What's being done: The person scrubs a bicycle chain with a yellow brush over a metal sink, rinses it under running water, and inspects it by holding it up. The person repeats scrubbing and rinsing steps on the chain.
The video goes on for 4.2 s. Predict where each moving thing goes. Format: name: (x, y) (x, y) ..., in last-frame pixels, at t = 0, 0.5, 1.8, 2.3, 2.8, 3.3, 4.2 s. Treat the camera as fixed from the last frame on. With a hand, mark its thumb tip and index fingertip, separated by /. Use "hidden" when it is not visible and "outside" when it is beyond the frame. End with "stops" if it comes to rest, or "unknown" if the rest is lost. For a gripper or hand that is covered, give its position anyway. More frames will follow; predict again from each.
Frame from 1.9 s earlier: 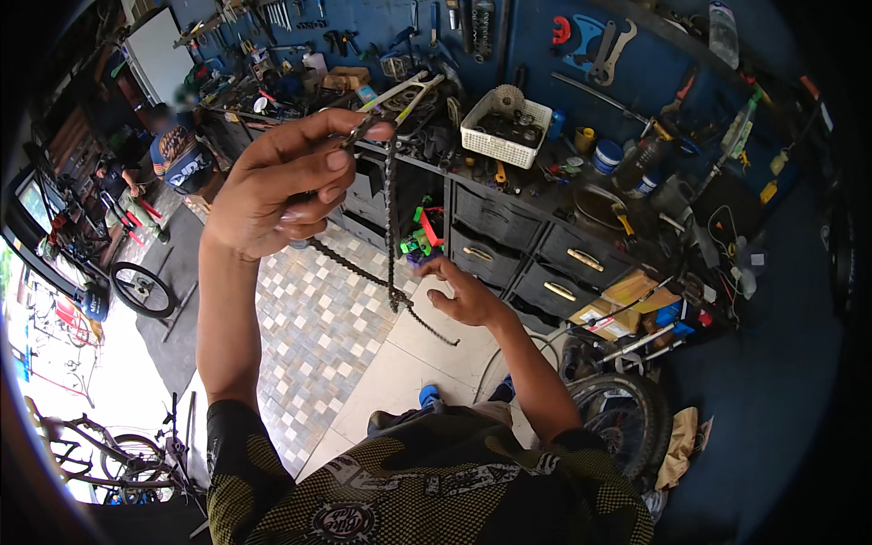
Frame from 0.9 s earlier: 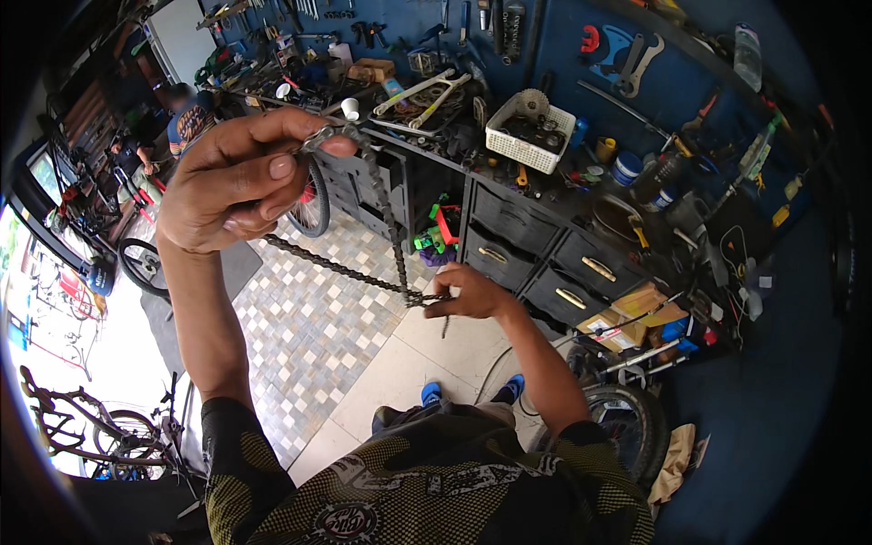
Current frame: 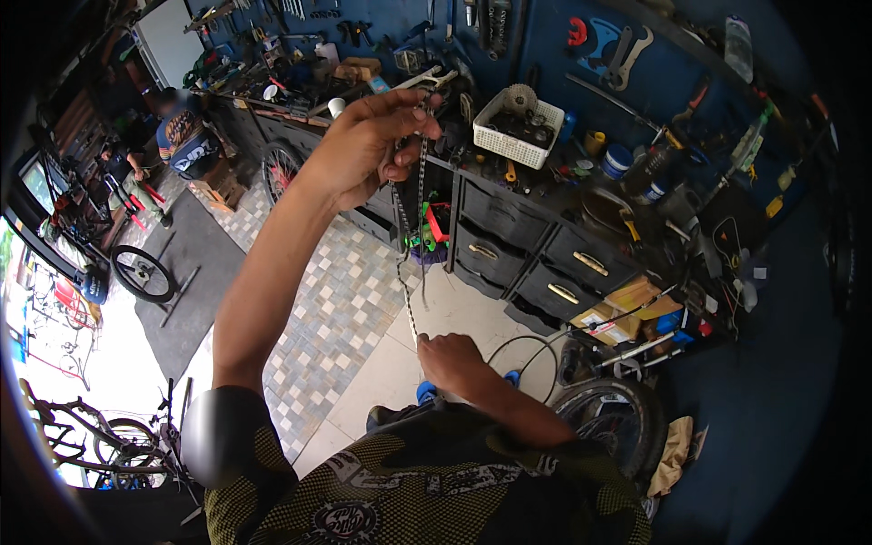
bicycle chain: (413, 218) (411, 221) (584, 165) (702, 150) (723, 162) (733, 155) (647, 189)
left hand: (422, 114)/(436, 102) (436, 116)/(458, 104) (538, 284)/(544, 281) (579, 256)/(583, 258) (617, 240)/(616, 240) (626, 233)/(628, 234) (638, 170)/(632, 172)
right hand: (428, 353)/(434, 350) (439, 352)/(454, 345) (631, 65)/(641, 71) (769, 67)/(772, 79) (764, 109)/(756, 100) unknown

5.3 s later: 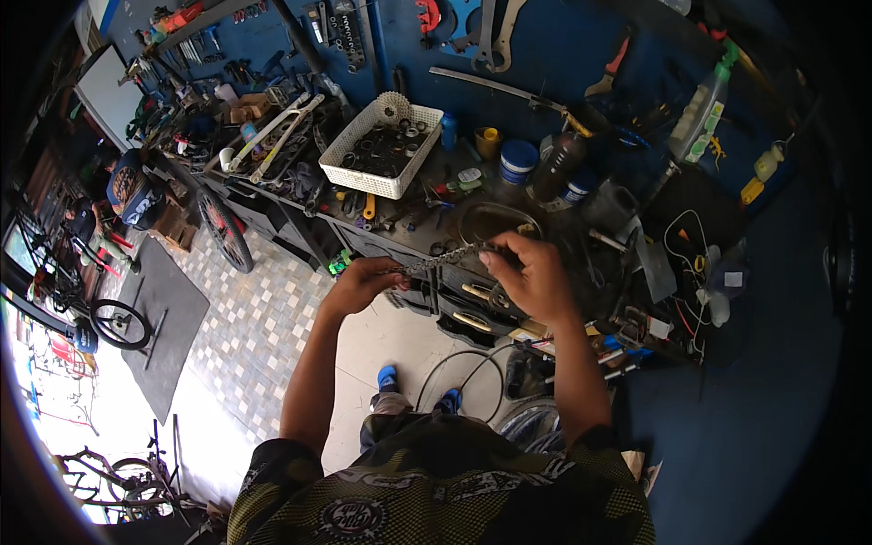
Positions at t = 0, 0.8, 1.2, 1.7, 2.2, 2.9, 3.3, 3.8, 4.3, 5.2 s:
bicycle chain: (439, 260) (465, 193) (520, 184) (544, 189) (515, 186) (511, 201) (511, 196) (476, 204) (476, 213) (479, 215)
yellow-handled brush: (532, 249) (532, 249) (532, 249) (532, 249) (532, 249) (532, 249) (532, 249) (529, 248) (523, 237) (528, 229)
left hand: (400, 277)/(405, 278) (470, 252)/(477, 250) (488, 188)/(493, 190) (535, 195)/(539, 182) (509, 208)/(505, 201) (515, 218)/(509, 211) (515, 206)/(516, 209) (468, 181)/(483, 189) (473, 193)/(483, 198) (478, 197)/(486, 205)
right hand: (484, 257)/(489, 251) (470, 167)/(483, 167) (568, 194)/(572, 198) (536, 196)/(544, 174) (516, 188)/(521, 182) (515, 202)/(518, 193) (517, 199)/(524, 183) (524, 283)/(537, 263) (516, 244)/(523, 235) (506, 225)/(511, 219)

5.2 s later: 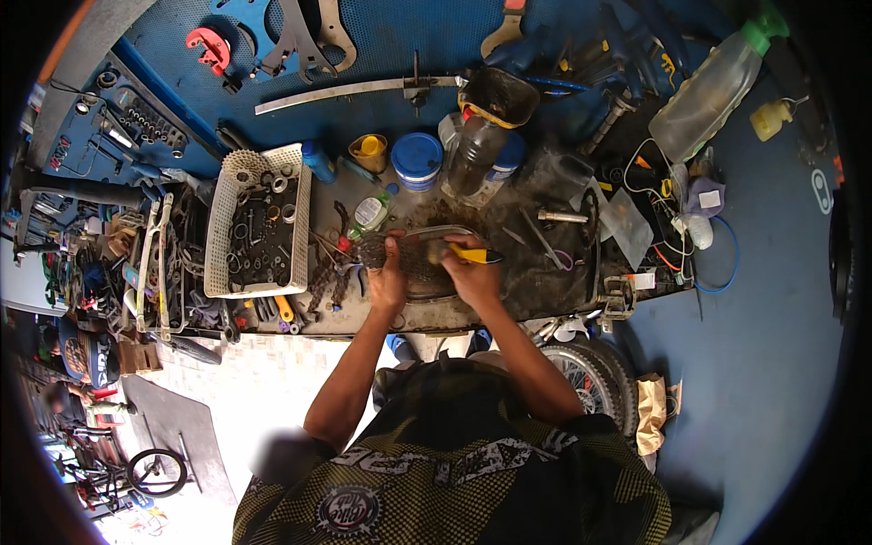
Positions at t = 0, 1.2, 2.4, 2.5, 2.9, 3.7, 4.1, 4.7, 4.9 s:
left hand: (390, 237)/(403, 235) (372, 230)/(388, 233) (395, 232)/(406, 237) (393, 230)/(406, 234) (394, 229)/(406, 233) (377, 223)/(394, 224) (382, 222)/(399, 226) stops
right hand: (437, 251)/(440, 240) (450, 254)/(454, 238) (441, 237)/(438, 248) (445, 236)/(442, 248) (442, 241)/(439, 253) (456, 241)/(458, 250) (436, 253)/(442, 267) stops

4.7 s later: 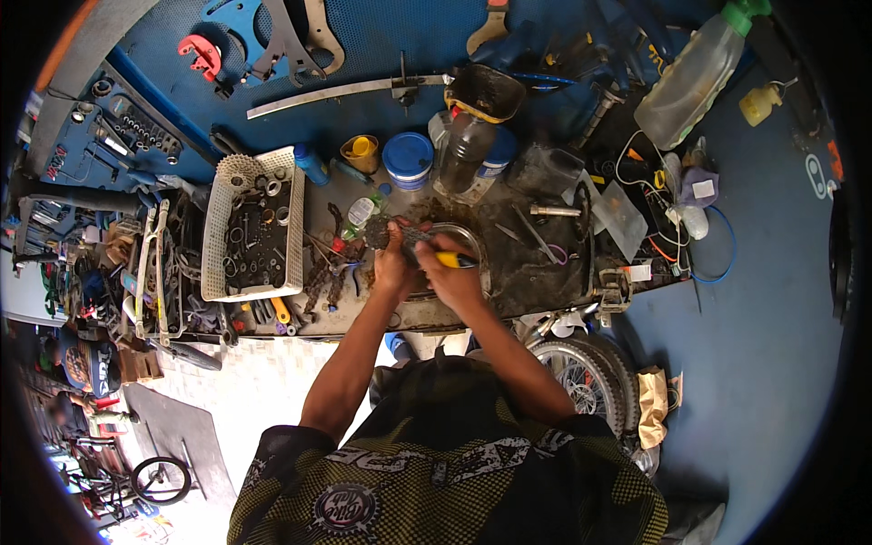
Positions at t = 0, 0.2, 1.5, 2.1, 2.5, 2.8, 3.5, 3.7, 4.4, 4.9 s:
bicycle chain: (402, 238) (395, 240) (382, 237) (389, 246) (392, 248) (394, 247) (400, 244) (396, 245) (383, 244) (385, 247)
yellow-handled brush: (446, 258) (466, 263) (444, 265) (475, 258) (463, 257) (464, 251) (451, 251) (464, 256) (462, 281) (472, 242)
left hand: (384, 219)/(399, 222) (377, 217)/(394, 219) (362, 217)/(380, 219) (367, 221)/(387, 224) (374, 225)/(391, 227) (381, 226)/(394, 228) (385, 225)/(393, 225) (385, 226)/(392, 224) (371, 225)/(379, 221) (374, 228)/(386, 225)
right hand: (432, 248)/(437, 262) (434, 249)/(442, 263) (423, 258)/(432, 262) (460, 250)/(468, 253) (442, 245)/(445, 257) (439, 240)/(441, 252) (436, 244)/(438, 257) (440, 245)/(445, 259) (453, 284)/(459, 262) (445, 238)/(453, 236)

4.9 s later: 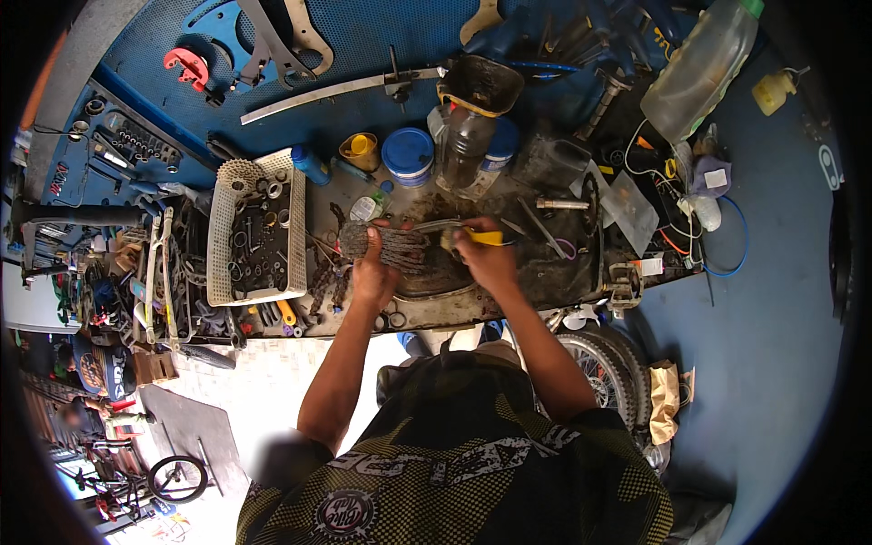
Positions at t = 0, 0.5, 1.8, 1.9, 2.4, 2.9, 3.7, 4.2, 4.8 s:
bicycle chain: (387, 247) (396, 248) (393, 241) (399, 241) (393, 239) (390, 242) (396, 243) (400, 233) (388, 235)
yellow-handled brush: (477, 238) (449, 241) (463, 246) (455, 240) (475, 243) (481, 251) (458, 256) (462, 255) (473, 247)
right hand: (449, 235)/(458, 232) (421, 236)/(428, 230) (437, 243)/(439, 232) (439, 241)/(442, 229) (452, 244)/(457, 233) (465, 247)/(475, 243) (431, 244)/(435, 257) (438, 244)/(442, 256) (447, 245)/(450, 247)

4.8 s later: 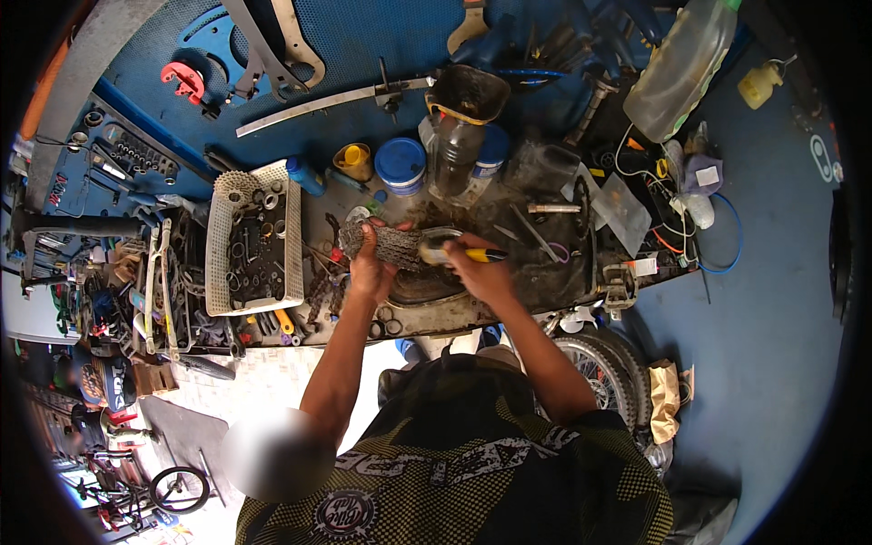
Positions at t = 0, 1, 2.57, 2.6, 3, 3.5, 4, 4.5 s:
bicycle chain: (383, 244) (392, 246) (385, 244) (387, 243) (386, 237) (395, 245) (401, 241) (390, 240)
yellow-handled brush: (466, 253) (465, 255) (468, 269) (466, 269) (472, 274) (452, 242) (458, 243) (475, 255)
left hand: (364, 223)/(381, 225) (374, 224)/(389, 227) (361, 223)/(380, 221) (361, 223)/(380, 221) (359, 218)/(381, 217) (368, 222)/(396, 225) (377, 218)/(402, 222) (373, 213)/(393, 223)
right hand: (441, 252)/(444, 253) (448, 248)/(461, 253) (441, 266)/(444, 267) (441, 266)/(444, 266) (459, 266)/(468, 266) (424, 227)/(426, 240) (433, 225)/(434, 238) (457, 255)/(461, 243)

